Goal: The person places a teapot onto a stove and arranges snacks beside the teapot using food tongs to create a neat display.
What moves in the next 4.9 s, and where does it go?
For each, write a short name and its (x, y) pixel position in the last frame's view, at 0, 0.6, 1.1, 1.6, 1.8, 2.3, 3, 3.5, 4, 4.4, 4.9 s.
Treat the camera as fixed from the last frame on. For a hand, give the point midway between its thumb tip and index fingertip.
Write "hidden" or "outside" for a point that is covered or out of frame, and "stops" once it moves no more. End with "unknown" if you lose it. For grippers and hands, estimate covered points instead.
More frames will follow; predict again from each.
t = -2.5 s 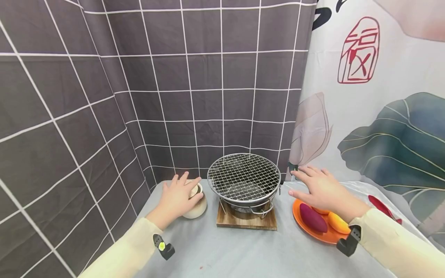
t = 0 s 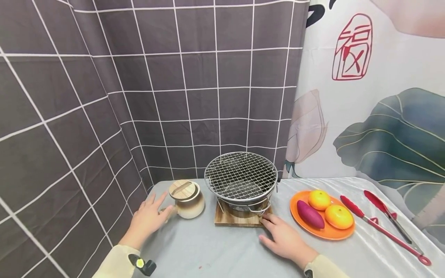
ceramic teapot with wooden lid: (188, 200) (188, 200) (188, 200) (188, 200) (188, 200) (188, 200) (190, 200) (190, 199) (189, 199) (188, 196) (185, 187)
left hand: (171, 199) (172, 203) (170, 205) (171, 205) (172, 206) (176, 210) (178, 210) (178, 212) (178, 211) (176, 207) (172, 197)
right hand: (263, 229) (257, 232) stops

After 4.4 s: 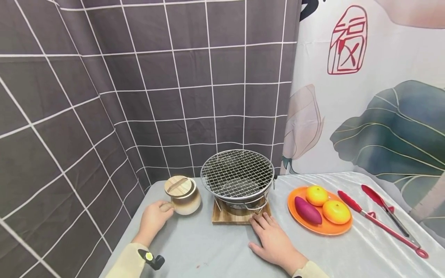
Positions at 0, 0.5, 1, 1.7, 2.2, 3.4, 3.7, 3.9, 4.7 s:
ceramic teapot with wooden lid: (184, 196) (179, 187) (179, 174) (182, 160) (184, 155) (204, 147) (208, 147) (211, 147) (216, 151)
left hand: (173, 207) (169, 197) (169, 185) (171, 170) (173, 163) (192, 155) (197, 154) (199, 154) (206, 158)

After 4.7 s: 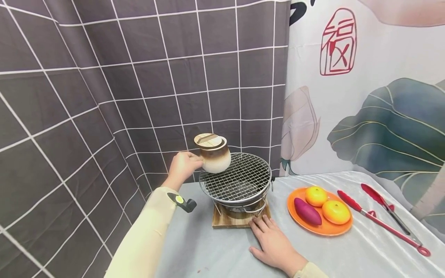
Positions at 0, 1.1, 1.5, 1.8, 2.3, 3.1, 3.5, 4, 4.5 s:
ceramic teapot with wooden lid: (213, 154) (216, 155) (217, 155) (217, 154) (224, 152) (219, 153) (217, 157) (213, 161) (214, 162)
left hand: (203, 162) (206, 163) (206, 162) (207, 161) (215, 160) (210, 161) (206, 164) (203, 170) (203, 170)

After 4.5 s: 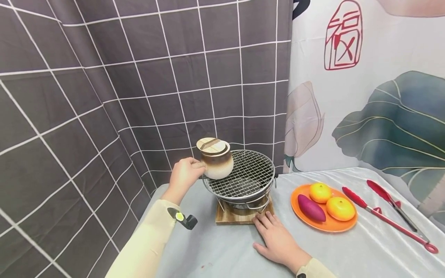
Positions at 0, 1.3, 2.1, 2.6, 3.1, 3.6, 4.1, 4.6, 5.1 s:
left hand: (205, 167) (204, 167) (204, 169) (202, 169) (202, 169) (200, 166) (202, 166) (205, 176) (213, 197)

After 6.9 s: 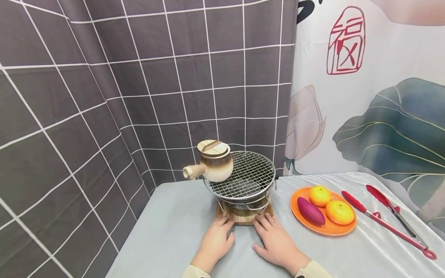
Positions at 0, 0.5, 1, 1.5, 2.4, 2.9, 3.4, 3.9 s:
right hand: (256, 234) (260, 233) (294, 207) (342, 193) (398, 202) (394, 214) (396, 221) (395, 219)

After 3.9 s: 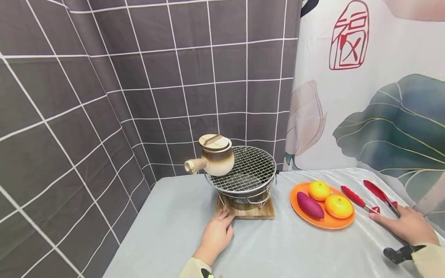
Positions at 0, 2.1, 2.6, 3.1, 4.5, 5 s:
red food tongs: (384, 210) (388, 206) (382, 213) hidden (376, 217) hidden
right hand: (392, 214) (405, 210) (399, 217) unknown

